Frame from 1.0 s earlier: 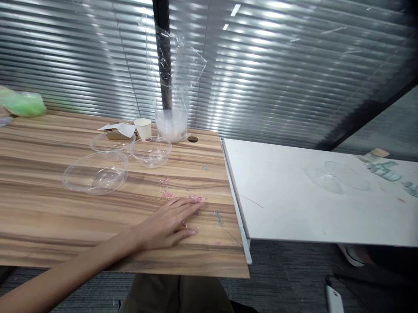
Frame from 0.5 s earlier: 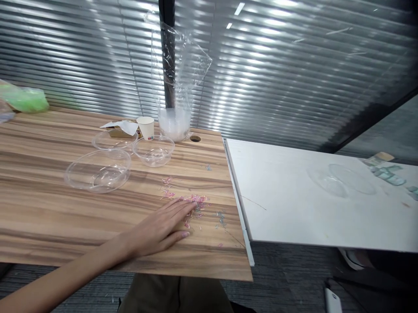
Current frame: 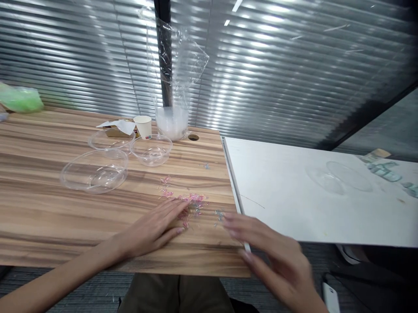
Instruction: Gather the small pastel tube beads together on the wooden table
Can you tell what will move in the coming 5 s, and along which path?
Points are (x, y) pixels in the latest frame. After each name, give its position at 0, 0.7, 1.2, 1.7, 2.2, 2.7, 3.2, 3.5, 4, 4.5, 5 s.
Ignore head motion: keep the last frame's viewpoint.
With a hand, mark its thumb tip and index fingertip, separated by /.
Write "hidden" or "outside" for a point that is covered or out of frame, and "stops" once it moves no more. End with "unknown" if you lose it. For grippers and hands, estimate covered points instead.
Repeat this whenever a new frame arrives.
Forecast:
left hand: (182, 229)/(193, 203) (187, 232)/(199, 203) (186, 234)/(200, 208) (186, 244)/(199, 215) (185, 251)/(199, 222) (187, 260)/(203, 230) (182, 263)/(199, 236) (183, 266)/(201, 241) (189, 268)/(205, 242) stops
right hand: (237, 244)/(223, 228) (205, 230)/(196, 213) (206, 233)/(198, 216) (207, 234)/(197, 214) (206, 237)/(196, 215) (208, 236)/(197, 216) (208, 237)/(197, 216) (210, 238)/(200, 221) (211, 242)/(201, 225) stops

